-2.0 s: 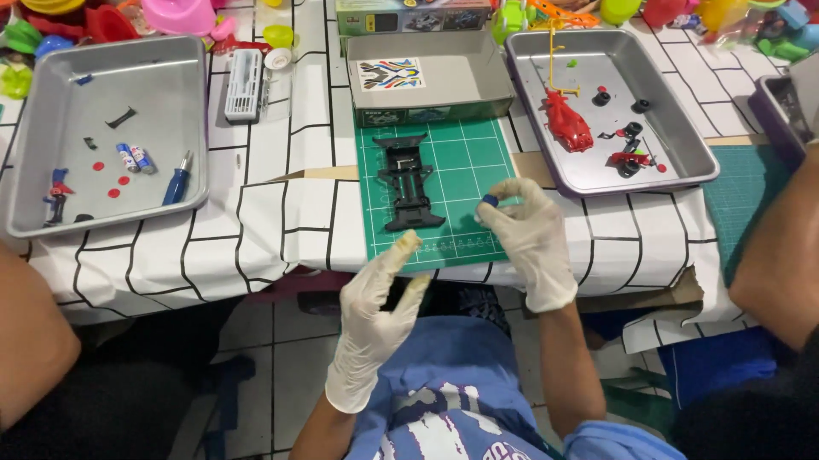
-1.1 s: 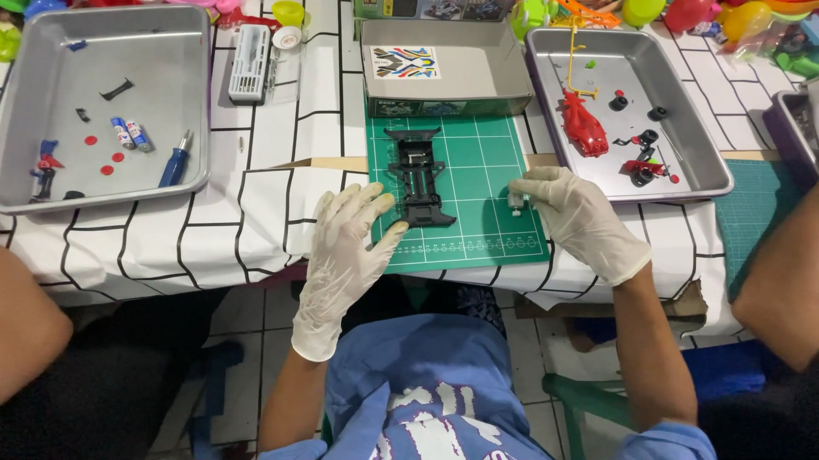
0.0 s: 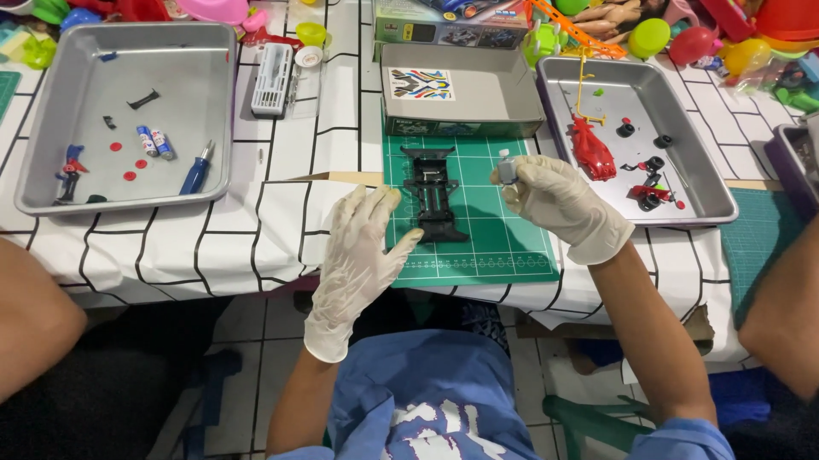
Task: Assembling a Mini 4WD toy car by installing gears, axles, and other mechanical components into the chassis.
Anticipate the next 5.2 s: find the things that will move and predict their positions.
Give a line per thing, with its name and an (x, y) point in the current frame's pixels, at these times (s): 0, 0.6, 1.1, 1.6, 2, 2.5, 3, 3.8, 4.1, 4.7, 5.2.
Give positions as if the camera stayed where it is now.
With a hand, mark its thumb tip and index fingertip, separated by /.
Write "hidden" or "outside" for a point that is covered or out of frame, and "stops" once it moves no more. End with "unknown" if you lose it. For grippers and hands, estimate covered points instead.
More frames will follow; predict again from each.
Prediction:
black toy car chassis: (433, 194) (432, 198) (434, 198) (436, 199) (437, 200) (437, 202) (436, 202) (441, 204) stops
small silver and blue motor: (507, 170) (427, 170) (432, 170) (433, 172) (432, 173) (432, 173) (430, 176) (438, 178) stops
left hand: (426, 233)/(400, 193) (438, 241)/(412, 178) (441, 240)/(414, 180) (439, 249)/(419, 185) (437, 253)/(419, 194) (438, 253)/(422, 192) (436, 252)/(421, 195) (440, 258)/(421, 195) (442, 259)/(425, 192) (448, 259)/(431, 186) (447, 260)/(438, 185)
right hand: (514, 169)/(505, 170) (433, 177)/(430, 164) (444, 174)/(438, 155) (438, 177)/(432, 165) (437, 179)/(433, 168) (431, 185)/(432, 180) (438, 182)/(429, 173) (469, 145)/(467, 133) (453, 174)/(440, 159) (446, 173)/(434, 155) (476, 146)/(464, 132)

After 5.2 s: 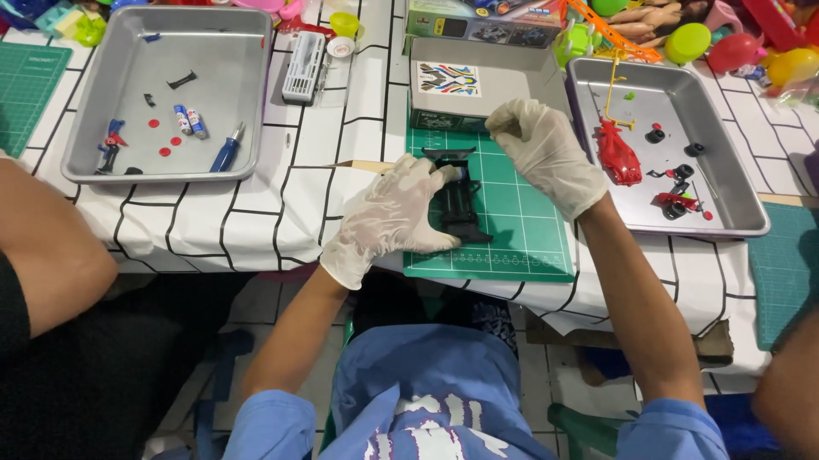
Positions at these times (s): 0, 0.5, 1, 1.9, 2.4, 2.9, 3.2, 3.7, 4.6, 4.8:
left hand: (459, 249)/(455, 175) (453, 251)/(453, 174) (455, 209)/(445, 162) (442, 175)/(437, 172) (436, 171)/(435, 169) (453, 166)/(453, 153) (494, 237)/(504, 190) (563, 251)/(552, 249) (554, 270)/(537, 285) (556, 283)/(529, 294)
right hand: (496, 139)/(485, 124) (484, 176)/(458, 169) (459, 180)/(453, 167) (450, 182)/(459, 173) (452, 182)/(451, 166) (538, 183)/(554, 173) (748, 250)/(661, 184) (699, 356)/(611, 214) (606, 367)/(561, 229) (588, 366)/(563, 238)

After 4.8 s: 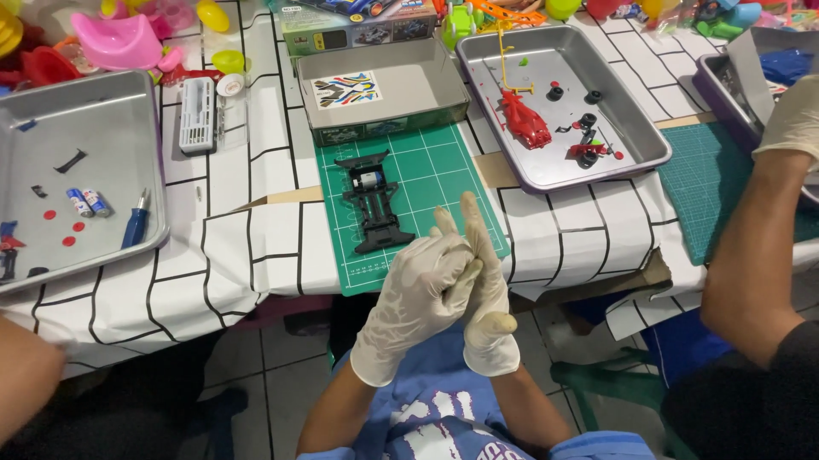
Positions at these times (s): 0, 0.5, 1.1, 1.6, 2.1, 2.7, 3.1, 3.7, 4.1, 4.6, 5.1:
black toy car chassis: (372, 202) (372, 202) (372, 202) (372, 202) (372, 202) (367, 207) (365, 205) (395, 215) (390, 212) stops
small silver and blue motor: (367, 180) (367, 180) (367, 180) (367, 180) (367, 180) (366, 186) (375, 185) (415, 223) (404, 224) (393, 227) (393, 225)
flat black plastic clip: hidden hidden hidden hidden (572, 122) (595, 111) (574, 117) (566, 132) (561, 142) stops
left hand: (479, 262)/(459, 279) (490, 288)/(471, 290) (382, 334)/(377, 289) (386, 338)/(382, 294) (355, 295)/(344, 268) (354, 259)/(349, 244) (384, 251)/(331, 219) (345, 208)/(342, 183) (349, 191)/(332, 172) (412, 263)/(369, 179) (407, 299)/(372, 210)
right hand: (519, 335)/(472, 218) (519, 295)/(468, 295) (610, 123)/(613, 117) (592, 125)/(602, 117) (586, 130)/(586, 122) (598, 124)/(586, 115) (583, 122)/(577, 114) (580, 136)/(559, 132) (590, 80)/(593, 71) (606, 105)/(594, 95) (583, 143)/(591, 129)

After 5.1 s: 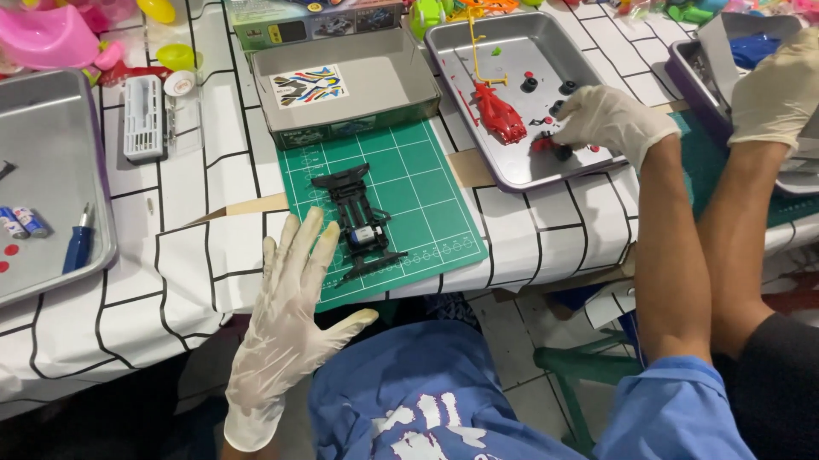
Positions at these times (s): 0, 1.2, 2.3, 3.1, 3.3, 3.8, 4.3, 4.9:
thin metal pin: hidden hidden (408, 189) (364, 188) (358, 186) (346, 182) (343, 181) hidden
left hand: (378, 316)/(335, 224) (353, 314)/(316, 240) (393, 210)/(388, 191) (345, 202)/(350, 188) (334, 200)/(339, 188) (333, 195)/(340, 184) (334, 192)/(334, 182) (346, 178)/(336, 161)
right hand: (555, 138)/(563, 123) (565, 146)/(553, 122) (419, 195)/(410, 171) (376, 202)/(370, 186) (377, 198)/(371, 182) (352, 186)/(348, 168) (348, 180)/(349, 155) (343, 188)/(346, 160)

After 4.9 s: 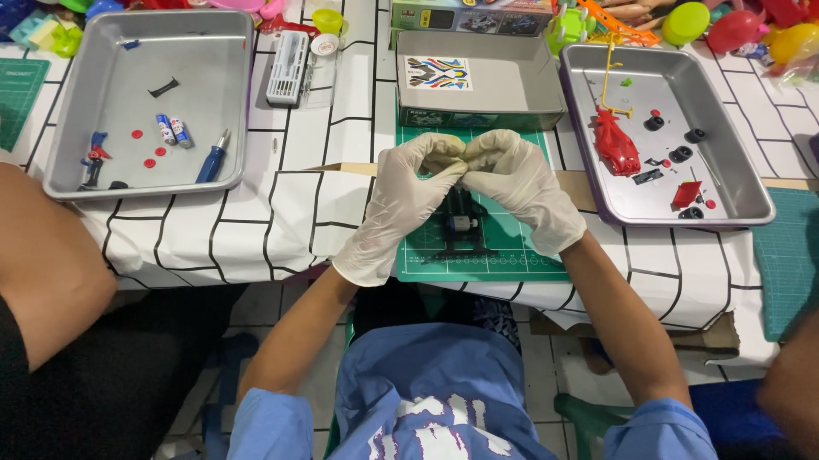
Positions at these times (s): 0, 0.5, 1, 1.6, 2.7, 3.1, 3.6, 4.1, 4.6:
left hand: (468, 169)/(466, 150) (471, 182)/(477, 167) (466, 182)/(474, 157) (451, 170)/(461, 154) (460, 178)/(459, 177) (471, 186)/(465, 173) (452, 184)/(456, 186) (431, 175)/(436, 168) (437, 190)/(437, 179)
right hand: (457, 178)/(466, 152) (470, 182)/(472, 158) (460, 189)/(465, 157) (465, 166)/(474, 134) (457, 181)/(468, 146) (470, 179)/(479, 146) (465, 180)/(469, 151) (467, 171)/(466, 149) (458, 165)/(459, 148)

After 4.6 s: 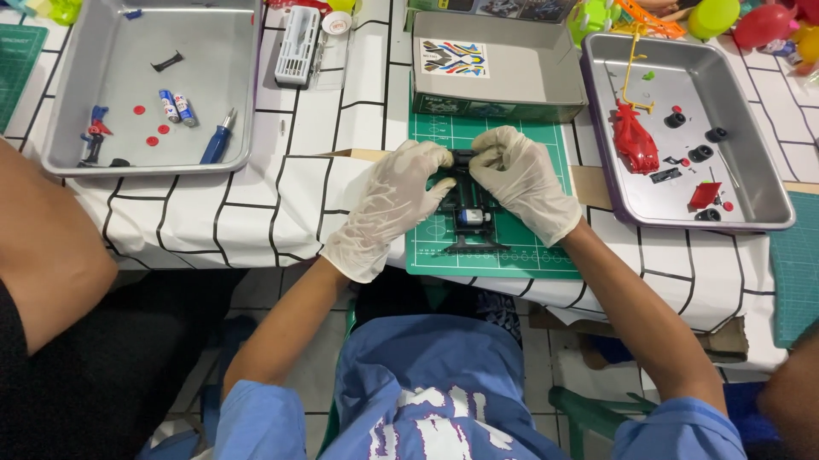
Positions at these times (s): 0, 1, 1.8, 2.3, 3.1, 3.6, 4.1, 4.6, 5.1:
left hand: (449, 183)/(451, 171) (450, 185)/(453, 172) (456, 182)/(459, 175) (456, 183)/(461, 173) (454, 186)/(457, 174) (454, 186)/(455, 175) (447, 176)/(460, 169) (432, 175)/(461, 171) (248, 106)/(242, 92)
right hand: (473, 158)/(475, 140) (479, 163)/(473, 154) (484, 166)/(482, 154) (484, 163)/(480, 154) (470, 175)/(474, 161) (476, 183)/(474, 166) (492, 179)/(484, 164) (493, 176)/(485, 162) (620, 209)/(611, 167)

